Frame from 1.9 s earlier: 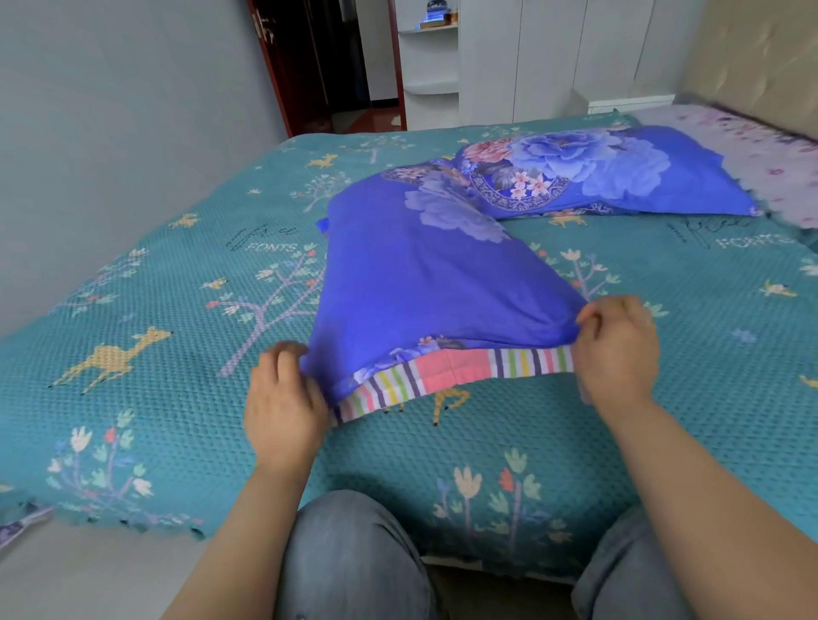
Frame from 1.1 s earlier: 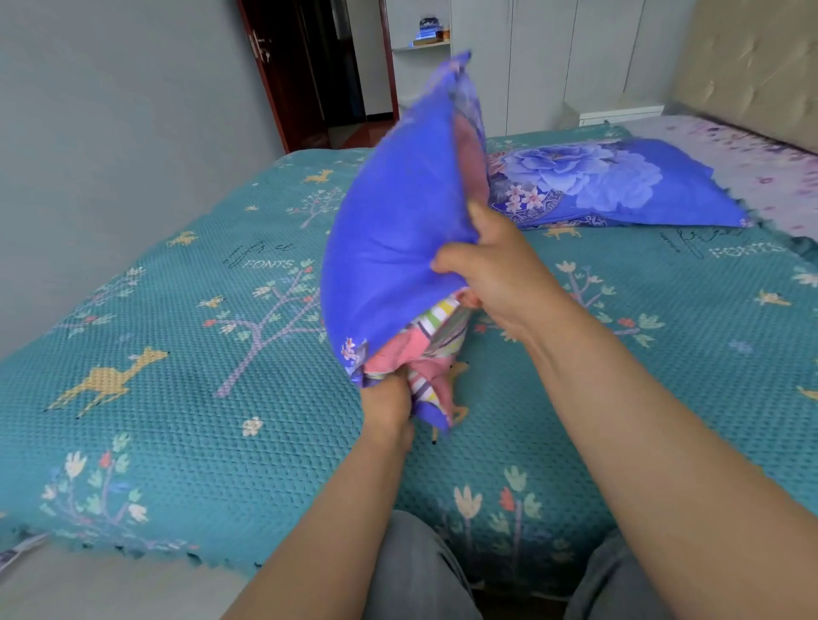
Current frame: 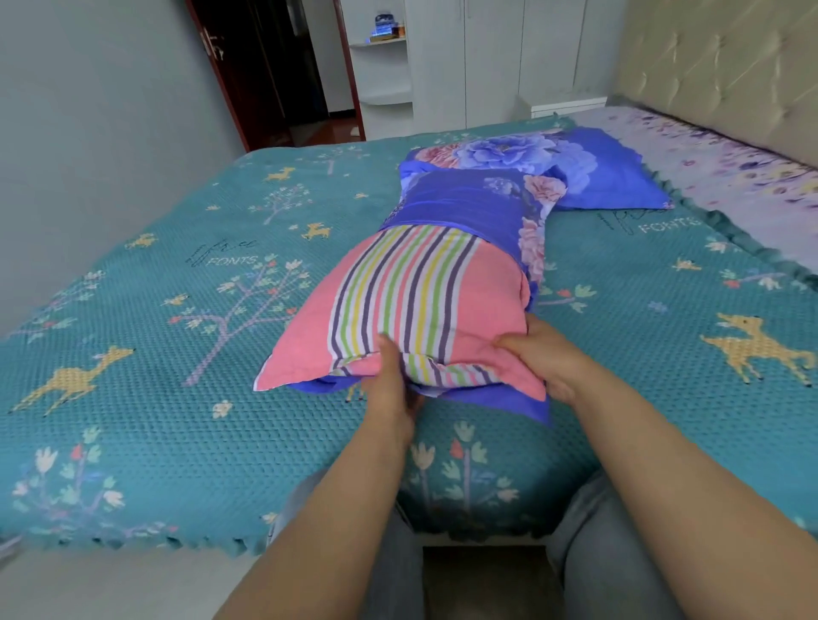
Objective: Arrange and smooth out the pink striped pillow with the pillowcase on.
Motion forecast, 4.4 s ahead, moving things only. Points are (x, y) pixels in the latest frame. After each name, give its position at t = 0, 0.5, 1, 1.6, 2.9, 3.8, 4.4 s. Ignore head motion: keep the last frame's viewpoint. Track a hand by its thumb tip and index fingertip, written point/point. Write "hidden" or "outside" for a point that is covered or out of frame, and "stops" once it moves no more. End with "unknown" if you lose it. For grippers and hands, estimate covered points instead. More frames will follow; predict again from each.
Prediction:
pink striped pillow: (412, 300) (470, 322) (453, 317) (438, 322) (454, 367) (475, 349) (476, 367)
blue floral pillowcase: (470, 207) (481, 207) (464, 201) (474, 198) (447, 216) (475, 228) (462, 237)
left hand: (385, 324)/(397, 347) (412, 312)/(393, 289) (435, 248)/(406, 237) (389, 251)/(392, 233) (398, 310)/(393, 324) (444, 281)/(436, 266) (371, 289)/(368, 300)
right hand: (489, 347)/(489, 325) (554, 310)/(545, 280) (473, 239)/(489, 218) (467, 261)/(460, 254) (505, 292)/(492, 271) (547, 279)/(533, 260) (572, 317)/(568, 292)

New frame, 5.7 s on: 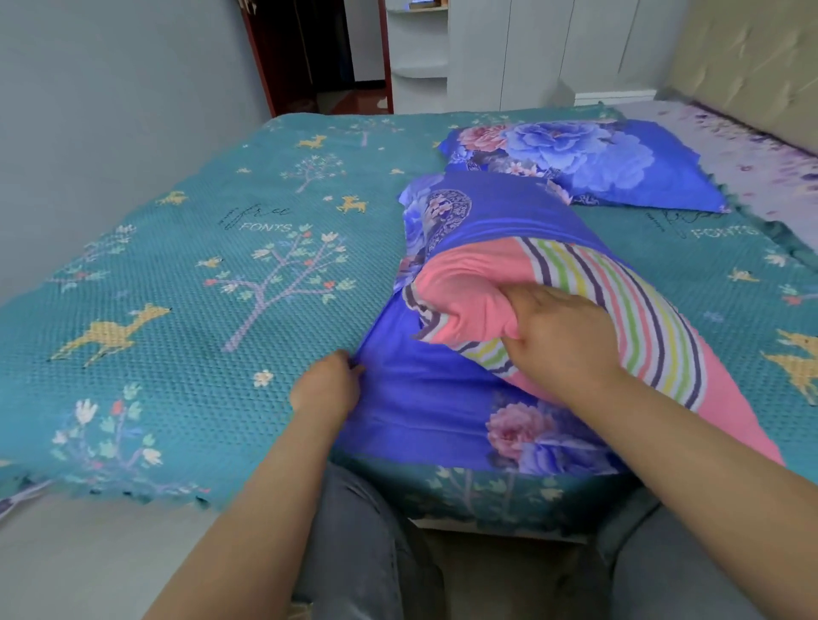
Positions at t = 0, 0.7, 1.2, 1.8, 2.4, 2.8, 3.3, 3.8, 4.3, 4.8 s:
pink striped pillow: (562, 281) (526, 295) (532, 272) (515, 259) (528, 239) (552, 275) (556, 282) (563, 332) (615, 353) (684, 363)
blue floral pillowcase: (492, 215) (470, 195) (449, 201) (442, 203) (455, 209) (483, 218) (489, 216) (486, 218) (499, 240) (488, 242)
left hand: (350, 362)/(342, 367) (448, 341)/(451, 328) (465, 341)/(450, 304) (493, 357)/(469, 330) (474, 364)/(471, 352) (478, 353)/(481, 345) (482, 355)/(489, 344) (497, 374)/(436, 333) (540, 333)/(557, 316) (565, 304)/(529, 312)
right hand: (511, 320)/(510, 302) (516, 243)/(527, 228) (547, 212)/(570, 197) (520, 241)/(509, 205) (463, 286)/(476, 245) (495, 311)/(510, 301) (489, 334)/(479, 312) (565, 235)/(562, 267) (554, 384)/(540, 363) (582, 324)/(590, 286)

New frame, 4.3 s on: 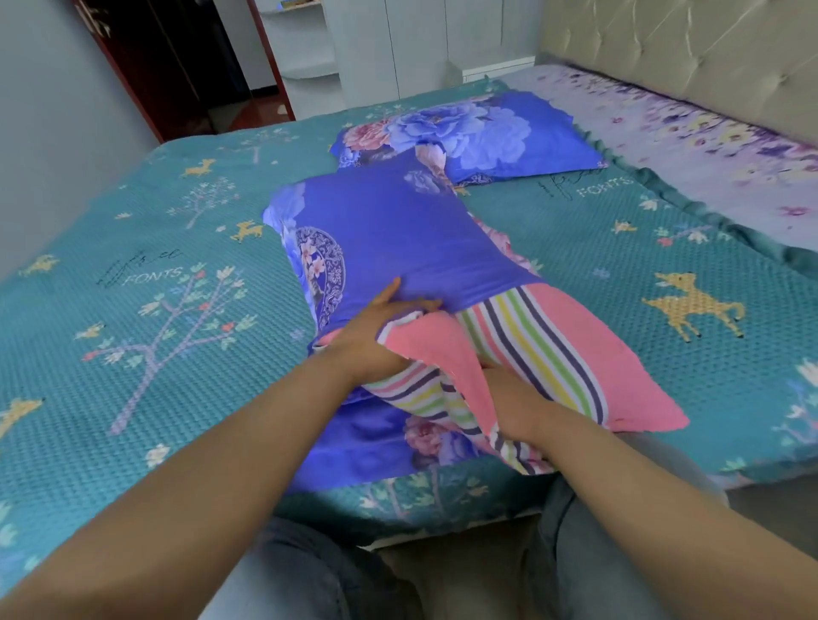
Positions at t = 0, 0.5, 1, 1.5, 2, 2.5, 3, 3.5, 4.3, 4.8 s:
pink striped pillow: (498, 343) (563, 337) (502, 304) (503, 343) (475, 335) (417, 321) (424, 339) (438, 331) (421, 260) (419, 278)
blue floral pillowcase: (390, 243) (387, 243) (390, 246) (390, 246) (390, 246) (390, 246) (390, 246) (390, 246) (393, 353) (414, 360)
left hand: (425, 339)/(442, 316) (456, 299)/(428, 312) (466, 326)/(476, 295) (514, 331)/(470, 283) (476, 347)/(455, 298) (440, 357)/(429, 323) (435, 406)/(416, 314) (446, 380)/(429, 329) (413, 261)/(417, 225) (407, 290)/(407, 257)
right hand: (446, 389)/(435, 368) (448, 329)/(454, 286) (470, 332)/(474, 295) (595, 319)/(602, 373) (508, 301)/(521, 288) (418, 332)/(399, 304) (413, 313)/(394, 324) (431, 302)/(425, 302) (415, 375)/(427, 334) (483, 349)/(473, 330)

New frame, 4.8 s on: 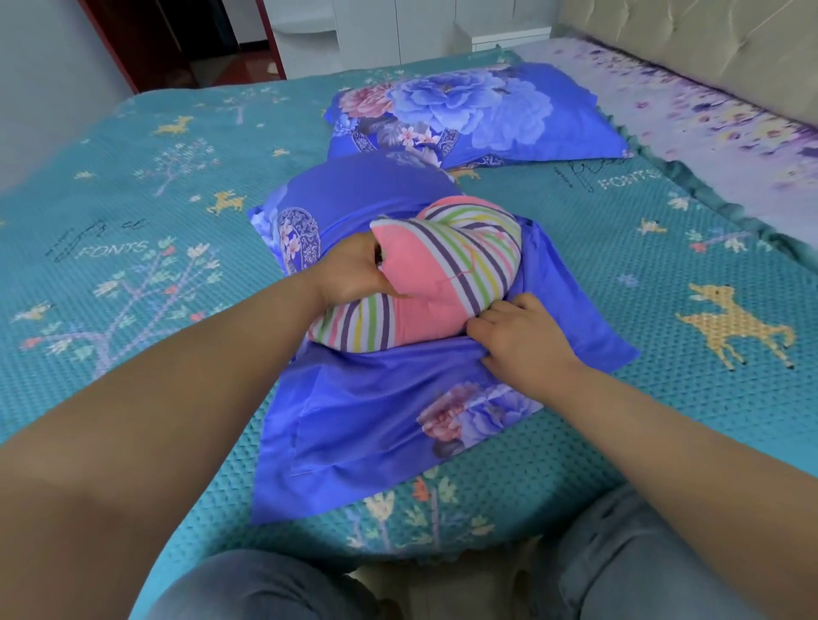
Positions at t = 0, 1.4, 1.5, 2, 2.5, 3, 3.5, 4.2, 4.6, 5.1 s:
pink striped pillow: (424, 279) (436, 279) (438, 295) (442, 289) (428, 293) (396, 343) (424, 321) (389, 331) (389, 337) (396, 347)
blue floral pillowcase: (409, 364) (400, 242) (400, 243) (402, 246) (406, 250) (408, 281) (404, 268) (408, 261) (411, 275) (412, 281)
left hand: (410, 293)/(411, 252) (435, 316)/(428, 301) (439, 322)/(433, 306) (415, 349)/(417, 336) (447, 333)/(406, 344) (406, 373)/(383, 415) (363, 401)/(360, 387) (367, 396)/(349, 382) (364, 465)/(338, 494) (347, 437)/(322, 402)
right hand: (496, 366)/(485, 344) (461, 345)/(469, 316) (455, 328)/(463, 313) (490, 312)/(484, 302) (483, 298)/(490, 282) (462, 316)/(476, 294) (398, 375)/(379, 357) (442, 354)/(433, 353) (426, 365)/(428, 346) (384, 491)/(415, 474)

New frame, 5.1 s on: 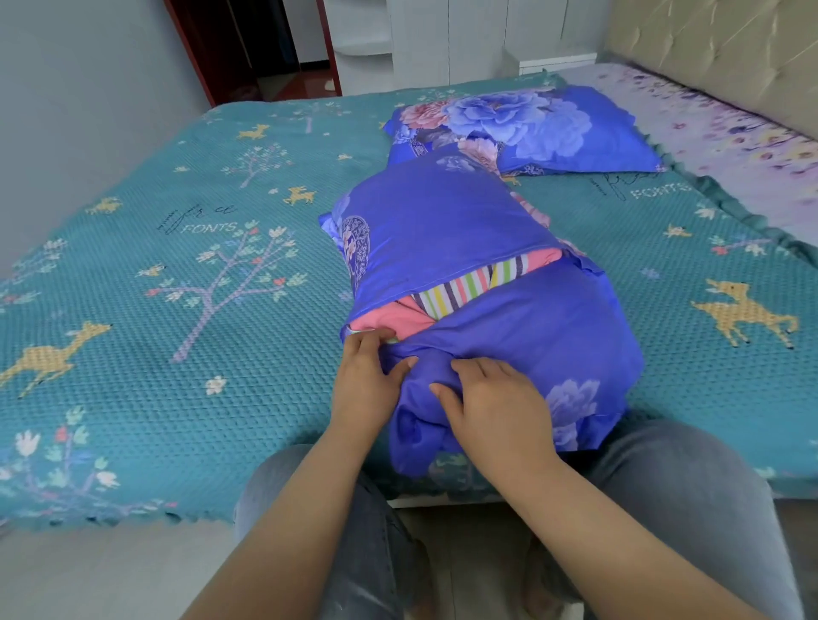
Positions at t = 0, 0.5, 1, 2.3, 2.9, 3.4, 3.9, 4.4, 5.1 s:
pink striped pillow: (454, 291) (465, 287) (443, 258) (418, 240) (427, 242) (424, 241) (412, 227) (390, 214) (387, 238)
blue floral pillowcase: (460, 260) (469, 257) (460, 278) (417, 265) (434, 264) (430, 262) (425, 249) (405, 231) (397, 252)
left hand: (410, 361)/(391, 335) (422, 329)/(401, 350) (396, 266)/(391, 269) (349, 254)/(336, 246) (482, 334)/(464, 302) (460, 312)/(451, 309) (443, 284)/(444, 297) (389, 253)/(392, 270) (395, 273)/(398, 283)
right hand: (442, 384)/(463, 385) (452, 348)/(457, 334) (478, 289)/(490, 281) (511, 254)/(481, 285) (506, 365)/(518, 366) (489, 318)/(498, 318) (472, 348)/(471, 331) (441, 324)/(408, 271) (422, 378)/(416, 317)

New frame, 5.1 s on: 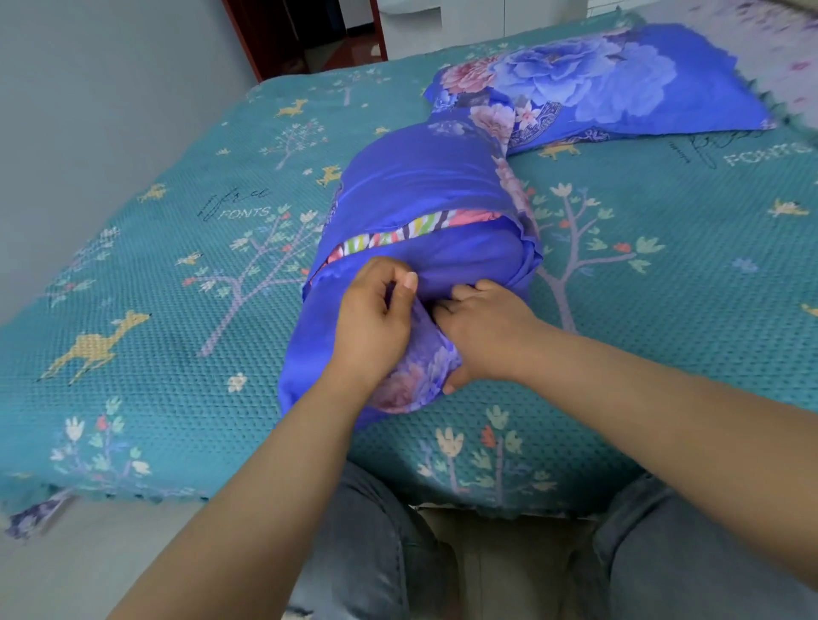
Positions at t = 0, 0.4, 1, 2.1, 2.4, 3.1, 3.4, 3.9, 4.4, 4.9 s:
pink striped pillow: (403, 233) (432, 259) (434, 258) (439, 250) (428, 221) (461, 231) (455, 232) (447, 231) (445, 224) (450, 220)
blue floral pillowcase: (415, 249) (432, 276) (437, 275) (454, 275) (462, 264) (480, 266) (475, 267) (464, 268) (461, 258) (467, 257)
left hand: (410, 276)/(413, 289) (479, 338)/(459, 338) (466, 311)/(460, 309) (473, 287)/(468, 288) (431, 324)/(403, 280) (398, 403)/(379, 405) (394, 376)/(388, 380) (400, 397)/(407, 375) (442, 430)/(416, 366) (458, 382)/(421, 327)
right hand: (443, 394)/(439, 322) (559, 444)/(541, 410) (580, 433)/(586, 434) (547, 361)/(581, 358) (548, 317)/(555, 311) (436, 412)/(454, 353) (427, 406)/(447, 385) (457, 297)/(465, 325) (436, 286)/(451, 289) (442, 303)/(460, 320)

